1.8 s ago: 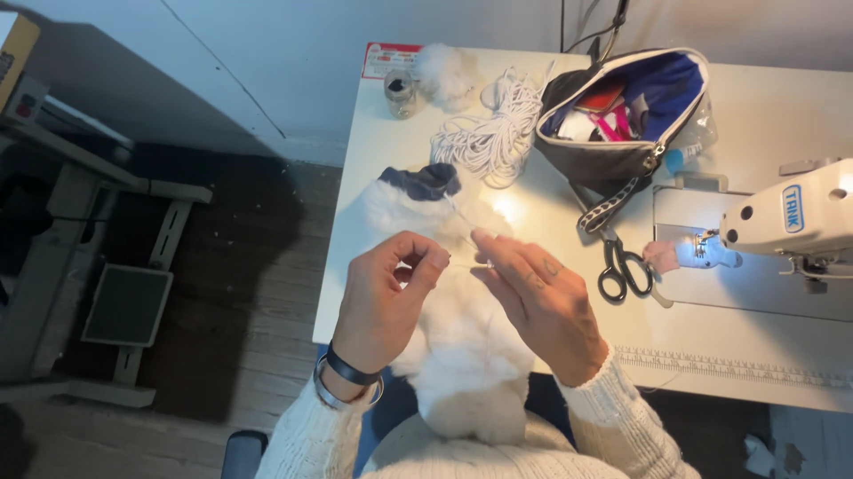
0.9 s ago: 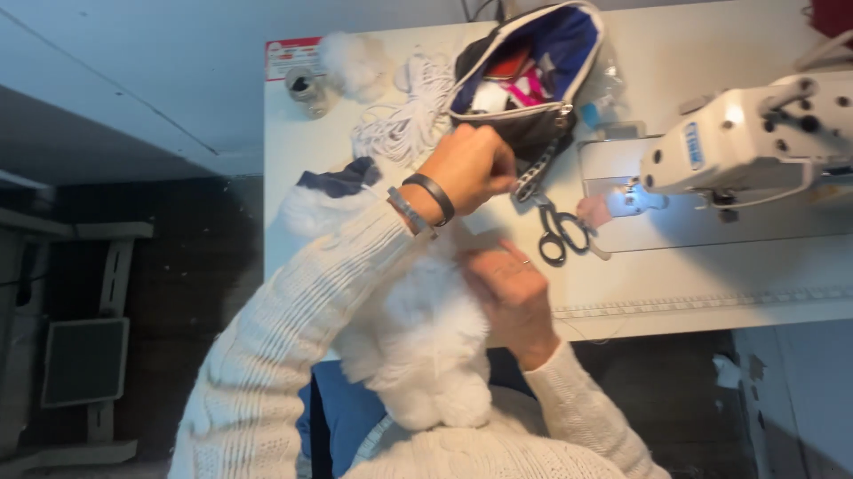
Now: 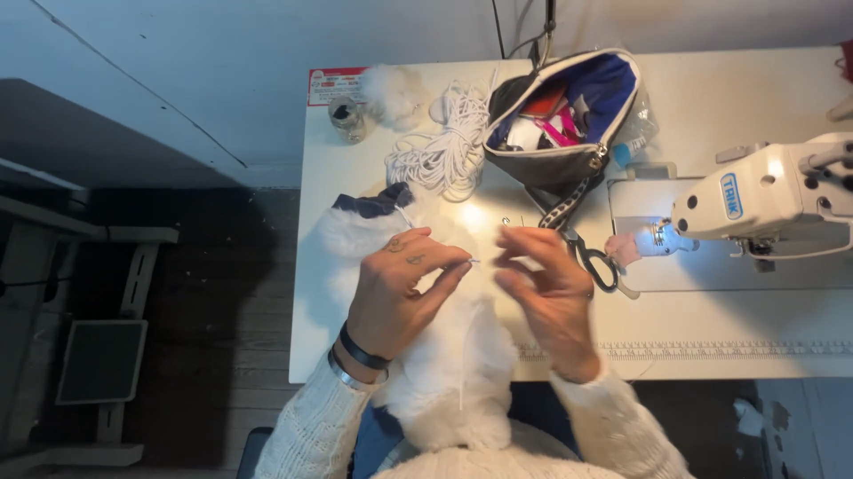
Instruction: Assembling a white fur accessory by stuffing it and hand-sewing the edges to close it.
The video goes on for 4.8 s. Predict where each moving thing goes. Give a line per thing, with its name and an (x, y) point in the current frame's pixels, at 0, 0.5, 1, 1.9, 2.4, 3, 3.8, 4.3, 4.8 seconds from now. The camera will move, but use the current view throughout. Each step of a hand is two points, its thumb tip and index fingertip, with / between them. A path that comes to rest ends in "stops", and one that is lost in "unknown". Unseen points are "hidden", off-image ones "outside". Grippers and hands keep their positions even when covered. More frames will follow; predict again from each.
white fur accessory with navy lining: (440, 333) (440, 333) (440, 333) (440, 333) (440, 333) (450, 342) (454, 345) (457, 338) (453, 337)
white drawstring cord: (469, 261) (393, 222) (387, 221) (487, 228) (508, 253) (513, 275) (482, 251) stops
small silver bead: hidden hidden hidden (461, 235) (482, 246) (496, 272) (509, 290) (502, 290) (492, 287)
left hand: (466, 267)/(470, 259) (468, 266)/(469, 262) (469, 265)/(476, 263) (450, 242)/(452, 233) (470, 251)/(474, 223) (494, 276)/(501, 267) (501, 291)/(511, 284) (492, 293)/(498, 290) (486, 287)/(490, 283)
right hand: (489, 271)/(501, 227) (498, 260)/(483, 262) (496, 259)/(491, 261) (520, 248)/(525, 248) (537, 258)/(537, 257) (527, 273)/(530, 271) (515, 283)/(517, 285) (509, 281)/(510, 283) (507, 278)/(508, 279)

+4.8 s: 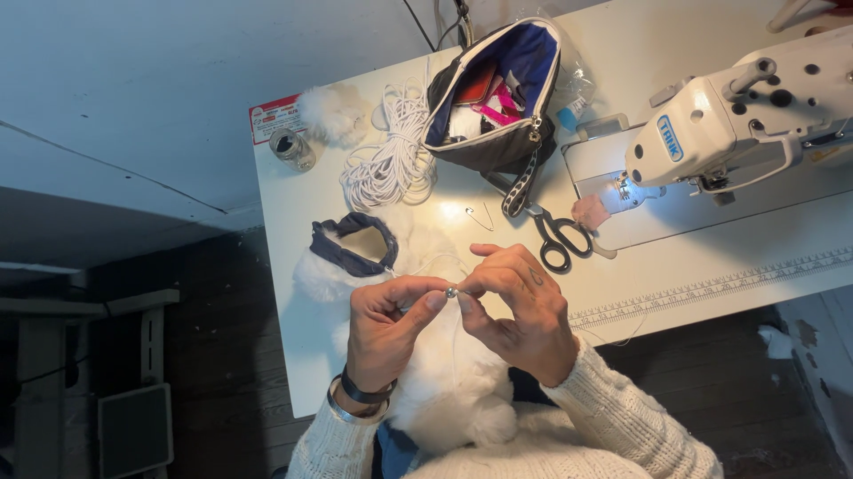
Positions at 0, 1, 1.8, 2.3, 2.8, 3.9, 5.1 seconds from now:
white drawstring cord: (429, 259) (426, 265) (426, 265) (410, 279) (418, 274) (412, 314) (375, 279)
left hand: (448, 293)/(453, 287) (433, 293)/(442, 297) (436, 307)/(439, 296) (444, 307)/(439, 296) (442, 307)/(440, 300) (442, 310)/(440, 310) (430, 301)/(438, 294)
right hand: (458, 282)/(459, 284) (457, 282)/(454, 298) (460, 311)/(465, 303) (461, 309)/(462, 297) (459, 313)/(458, 303) (450, 313)/(459, 304) (448, 301)/(443, 288)

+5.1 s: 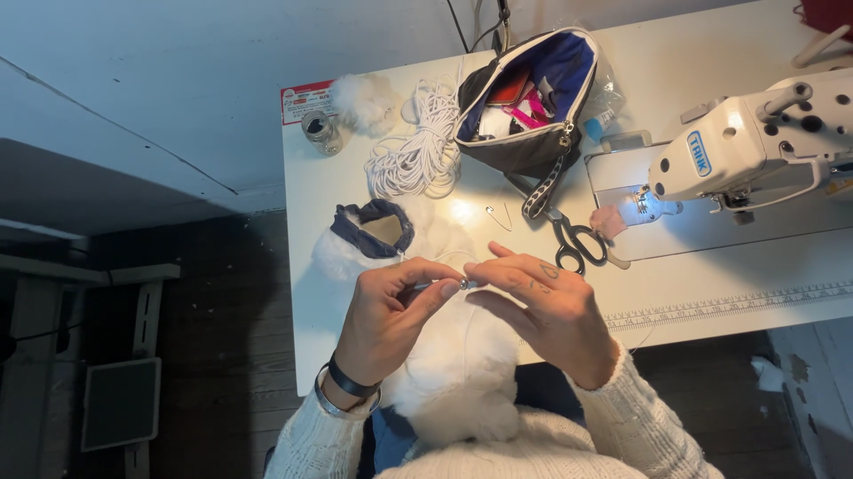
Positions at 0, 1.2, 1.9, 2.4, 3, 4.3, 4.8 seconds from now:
white fur accessory with navy lining: (446, 335) (450, 340) (457, 339) (465, 348) (457, 351) (435, 342) (435, 340)
white drawstring cord: (404, 259) (401, 269) (401, 267) (436, 300) (429, 298) (396, 232) (401, 235)
small silver bead: (465, 283) (478, 287) (480, 289) (475, 291) (467, 293) (485, 263) (483, 267)
left hand: (455, 286)/(462, 281) (467, 290)/(480, 284) (472, 293)/(479, 289) (466, 300)/(468, 306) (463, 294)/(467, 297) (479, 253)/(478, 272) (472, 255)/(477, 282)
right hand: (473, 288)/(470, 274) (490, 275)/(484, 278) (486, 278)/(486, 282) (486, 282)/(484, 289) (472, 293)/(469, 285) (493, 268)/(492, 257) (490, 266)/(493, 261)

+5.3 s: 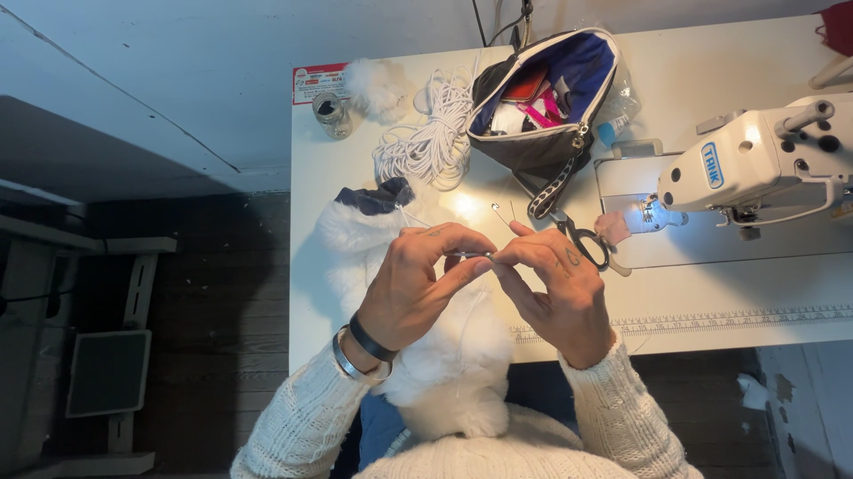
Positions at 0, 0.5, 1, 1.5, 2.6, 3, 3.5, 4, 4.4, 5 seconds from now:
white fur accessory with navy lining: (440, 333) (455, 330) (457, 330) (459, 330) (466, 329) (470, 334) (472, 338) (478, 342) (489, 344) (456, 330)
white drawstring cord: (411, 218) (413, 229) (422, 232) (418, 234) (420, 234) (419, 229) (422, 230) (427, 239) (430, 241) (416, 230)
small silver bead: (489, 255) (492, 261) (498, 265) (500, 267) (498, 272) (497, 271) (499, 276) (503, 276) (508, 275) (499, 278)
left hand: (489, 257)/(498, 251) (492, 268)/(494, 256) (499, 275)/(501, 260) (496, 275)/(501, 261) (490, 270)/(492, 271) (491, 271)/(489, 274) (489, 274)/(489, 279) (489, 274)/(486, 281) (493, 272)/(491, 280) (486, 270)/(492, 270)
right hand: (493, 251)/(496, 252) (496, 253)/(501, 258) (501, 256)/(507, 263) (509, 258)/(511, 272) (509, 263)/(511, 270) (500, 273)/(510, 262) (498, 277)/(501, 273) (497, 269)/(503, 260) (501, 265)/(507, 254) (487, 267)/(491, 260)

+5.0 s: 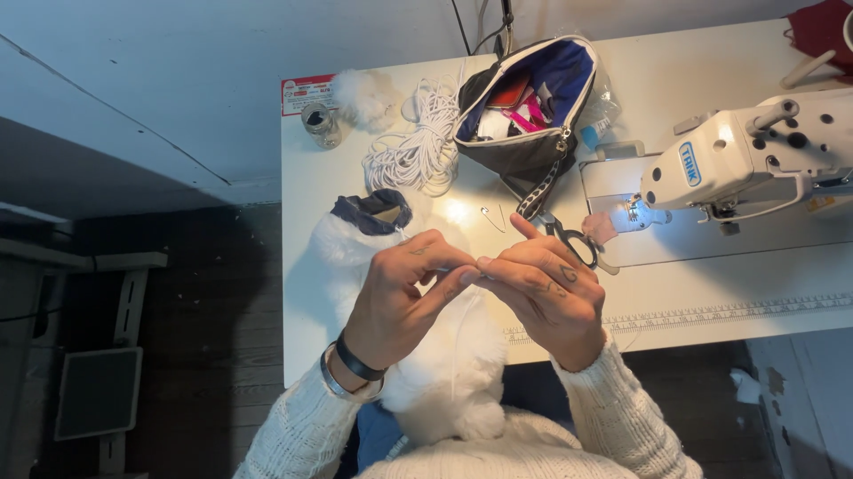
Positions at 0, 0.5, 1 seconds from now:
white drawstring cord: (404, 236) (446, 276) (446, 266)

